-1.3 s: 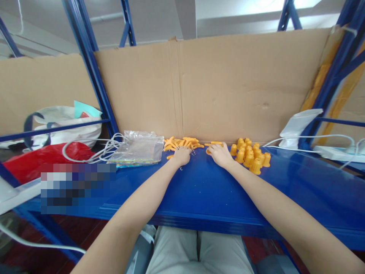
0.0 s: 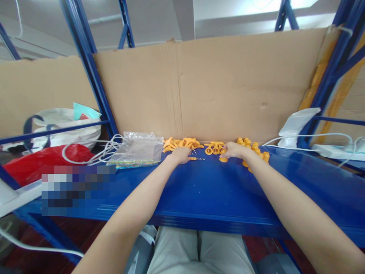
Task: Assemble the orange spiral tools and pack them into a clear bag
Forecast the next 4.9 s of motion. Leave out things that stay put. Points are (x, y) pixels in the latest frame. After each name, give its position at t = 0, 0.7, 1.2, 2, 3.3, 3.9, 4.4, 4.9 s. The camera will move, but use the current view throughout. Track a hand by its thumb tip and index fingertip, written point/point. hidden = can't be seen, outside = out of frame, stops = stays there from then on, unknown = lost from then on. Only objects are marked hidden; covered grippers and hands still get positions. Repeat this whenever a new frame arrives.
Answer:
orange T-handle corkscrew spiral: (191, 158) (192, 153) (194, 150) (196, 148) stops
orange plastic corkscrew sleeve: (224, 156) (218, 151) (217, 151) (214, 149) (212, 148) stops
left hand: (187, 158)/(188, 157) (187, 154)/(191, 151) (188, 152)/(192, 148) (194, 152)/(196, 147) stops
right hand: (221, 157)/(225, 158) (220, 154)/(216, 150) (219, 154)/(216, 150) (213, 152)/(210, 146) (212, 149)/(211, 148) (210, 144)/(212, 150) (213, 139)/(214, 153) (210, 144)/(211, 150)

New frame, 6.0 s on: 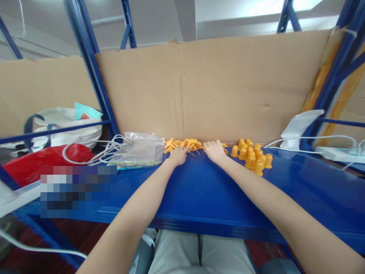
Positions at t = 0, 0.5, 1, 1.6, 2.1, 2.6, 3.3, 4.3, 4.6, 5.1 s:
orange T-handle corkscrew spiral: hidden hidden (185, 145) (188, 144) (196, 155) (200, 155) (199, 152) (199, 149) stops
orange plastic corkscrew sleeve: (234, 151) (234, 151) (235, 151) (233, 154) (227, 156) (224, 152) (222, 152) (215, 151) stops
left hand: (185, 154)/(190, 148) (186, 154)/(191, 149) (187, 146)/(188, 143) (193, 142)/(191, 142) (198, 158)/(198, 157) (200, 158)/(202, 158) (195, 154)/(196, 152) (197, 151)/(197, 148) stops
right hand: (206, 148)/(204, 147) (213, 146)/(210, 142) (237, 146)/(236, 145) (233, 147)/(231, 147) (224, 159)/(226, 159) (224, 157)/(223, 154) (224, 155)/(219, 151) (215, 147)/(215, 150) (214, 147)/(214, 150) (217, 141)/(215, 157)

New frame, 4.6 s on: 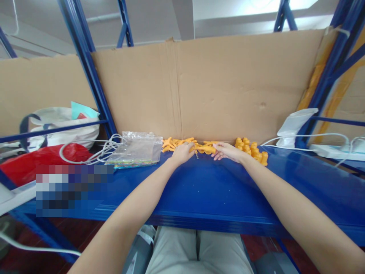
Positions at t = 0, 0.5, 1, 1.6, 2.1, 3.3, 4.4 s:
right hand: (212, 146)/(211, 148) (215, 140)/(212, 156) (212, 145)/(214, 153) (210, 148)/(210, 149) (214, 139)/(214, 156) (211, 146)/(209, 149) (213, 142)/(212, 154)

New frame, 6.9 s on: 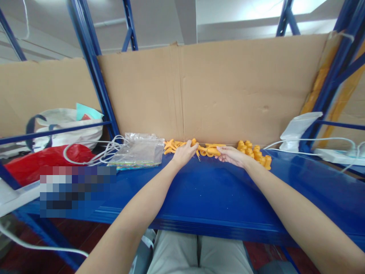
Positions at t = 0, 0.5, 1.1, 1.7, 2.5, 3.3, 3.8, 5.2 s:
left hand: (196, 149)/(196, 146) (196, 149)/(196, 146) (204, 153)/(203, 149) (208, 155)/(202, 153) (209, 153)/(203, 152) (207, 152)/(201, 152) (208, 153)/(200, 151) (205, 148)/(197, 149)
right hand: (215, 147)/(215, 151) (213, 145)/(213, 151) (220, 142)/(221, 151) (218, 146)/(218, 152) (218, 143)/(218, 155) (217, 142)/(221, 152) (216, 144)/(217, 153) (211, 144)/(213, 146)

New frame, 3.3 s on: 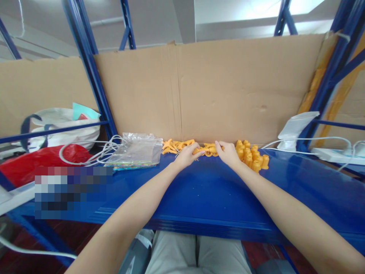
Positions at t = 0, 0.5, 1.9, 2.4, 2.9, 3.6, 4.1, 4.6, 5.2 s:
right hand: (215, 142)/(219, 152) (214, 144)/(215, 153) (209, 143)/(211, 146) (211, 144)/(216, 151) (212, 142)/(219, 149) (216, 139)/(220, 142) (218, 140)/(220, 146) (216, 141)/(218, 147) (219, 138)/(221, 147)

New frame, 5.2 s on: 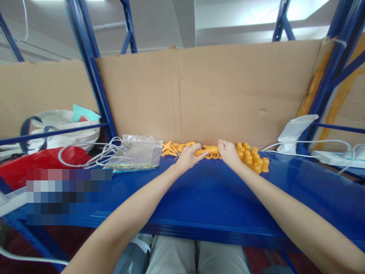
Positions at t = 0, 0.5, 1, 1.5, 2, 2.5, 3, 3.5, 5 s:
orange plastic corkscrew sleeve: (216, 150) (218, 150) (217, 149) (215, 148) (215, 150) (215, 151) (216, 150) (215, 150) (209, 156)
left hand: (208, 153)/(199, 154) (209, 153)/(200, 155) (209, 152)/(199, 154) (207, 151)/(197, 152) (207, 153)/(197, 153) (208, 152)/(198, 154) (207, 152)/(197, 152) (209, 152)/(199, 153) (197, 142)/(195, 149)
right hand: (219, 140)/(221, 150) (213, 140)/(217, 150) (218, 141)/(220, 149) (216, 140)/(220, 149) (218, 143)/(217, 154) (217, 143)/(217, 152) (218, 142)/(220, 151) (217, 141)/(216, 152) (210, 155)/(210, 156)

